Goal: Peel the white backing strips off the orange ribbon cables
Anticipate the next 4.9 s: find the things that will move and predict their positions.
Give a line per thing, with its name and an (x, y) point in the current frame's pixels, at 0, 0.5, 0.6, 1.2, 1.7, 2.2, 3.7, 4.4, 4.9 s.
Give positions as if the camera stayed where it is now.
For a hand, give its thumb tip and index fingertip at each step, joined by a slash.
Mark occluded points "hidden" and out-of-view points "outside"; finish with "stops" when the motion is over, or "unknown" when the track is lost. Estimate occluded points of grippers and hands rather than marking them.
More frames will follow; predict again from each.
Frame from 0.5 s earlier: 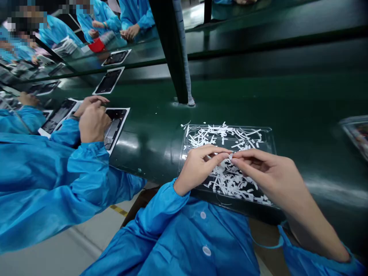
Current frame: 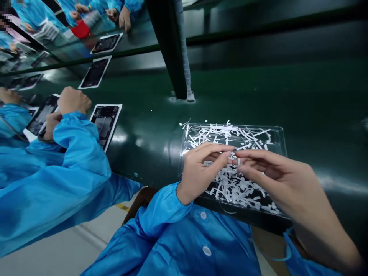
orange ribbon cable: (235, 156) (243, 156) (242, 156) (242, 159) (236, 158) (240, 162) (232, 165) (252, 162) (245, 159)
left hand: (231, 155)/(236, 150) (238, 163)/(241, 156) (238, 162)/(241, 156) (214, 152)/(218, 151) (222, 147)/(229, 147) (242, 162)/(240, 155) (229, 162)/(231, 163) (251, 165)/(249, 163) (240, 162)/(242, 161)
right hand: (238, 168)/(233, 156) (247, 162)/(242, 157) (245, 164)/(240, 157) (249, 165)/(244, 160) (244, 172)/(242, 170) (241, 172)/(235, 164) (246, 170)/(237, 169) (258, 170)/(249, 139) (254, 163)/(250, 161)

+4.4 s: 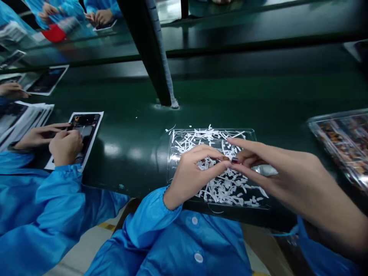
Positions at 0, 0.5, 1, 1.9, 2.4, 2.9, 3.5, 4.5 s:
orange ribbon cable: (232, 161) (226, 159) (210, 155) (213, 151) (207, 151) (119, 139) (120, 134) (120, 134)
left hand: (231, 163)/(229, 162) (222, 161)/(224, 161) (216, 156)/(211, 163) (213, 156)/(219, 156) (204, 156)/(208, 157) (113, 146)/(114, 145) outside outside
right hand: (237, 168)/(227, 140) (234, 161)/(230, 160) (219, 159)/(220, 164) (220, 161)/(215, 154) (231, 157)/(232, 158) (316, 187)/(315, 187) outside unknown

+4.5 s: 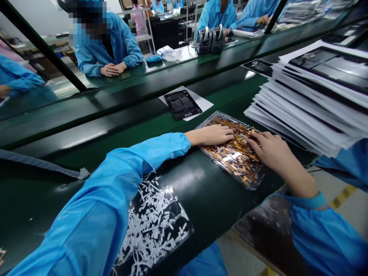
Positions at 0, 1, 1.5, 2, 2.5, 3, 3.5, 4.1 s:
bunch of orange ribbon cables: hidden (236, 140) (227, 138) (138, 156) (133, 165) (136, 165) (139, 162) (141, 164)
left hand: (228, 140)/(233, 139) (231, 137)/(231, 142) (218, 138)/(215, 141) (123, 167)/(119, 173) (112, 178)/(111, 182) (113, 171)/(119, 165) (125, 172)/(123, 156) (126, 165)/(130, 165)

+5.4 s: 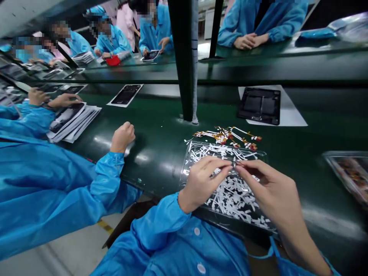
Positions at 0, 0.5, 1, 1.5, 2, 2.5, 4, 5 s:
left hand: (232, 167)/(233, 162) (227, 163)/(229, 161) (232, 166)/(231, 162) (226, 157)/(232, 155) (231, 164)/(232, 160) (220, 162)/(222, 163) (226, 163)/(226, 158) (217, 161)/(219, 159)
right hand: (238, 169)/(236, 167) (231, 170)/(228, 165) (239, 170)/(238, 169) (236, 167)/(234, 164) (236, 168)/(231, 163) (241, 170)/(238, 168) (238, 167)/(234, 167) (238, 168)/(235, 167)

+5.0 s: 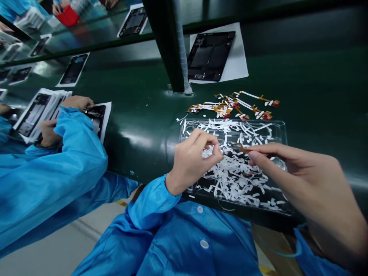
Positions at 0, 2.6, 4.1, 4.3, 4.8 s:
orange ribbon cable: (243, 150) (250, 150) (231, 141) (229, 142) (167, 124)
left hand: (218, 146)/(221, 144) (248, 156)/(248, 156) (232, 147)/(233, 154) (228, 148)/(231, 156) (149, 124)/(155, 127)
right hand: (248, 156)/(244, 153) (260, 158)/(252, 135) (238, 156)/(237, 144) (234, 157)/(232, 146) (262, 160)/(290, 175)

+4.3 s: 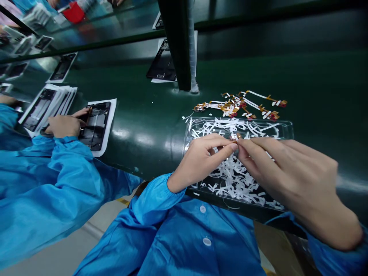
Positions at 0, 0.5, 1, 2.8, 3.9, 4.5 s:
orange ribbon cable: (236, 141) (172, 122) (142, 129) stops
orange ribbon cable: hidden hidden hidden (239, 124) (243, 137) (239, 139)
left hand: (236, 146)/(239, 154) (156, 120)/(162, 124) (122, 134)/(114, 123) (232, 126)/(241, 128) (239, 142)/(240, 138) (236, 132)/(241, 135)
right hand: (242, 155)/(241, 144) (271, 159)/(298, 174) (247, 84)/(252, 90) (248, 134)/(241, 134) (245, 140)/(237, 140) (243, 142)/(237, 145)

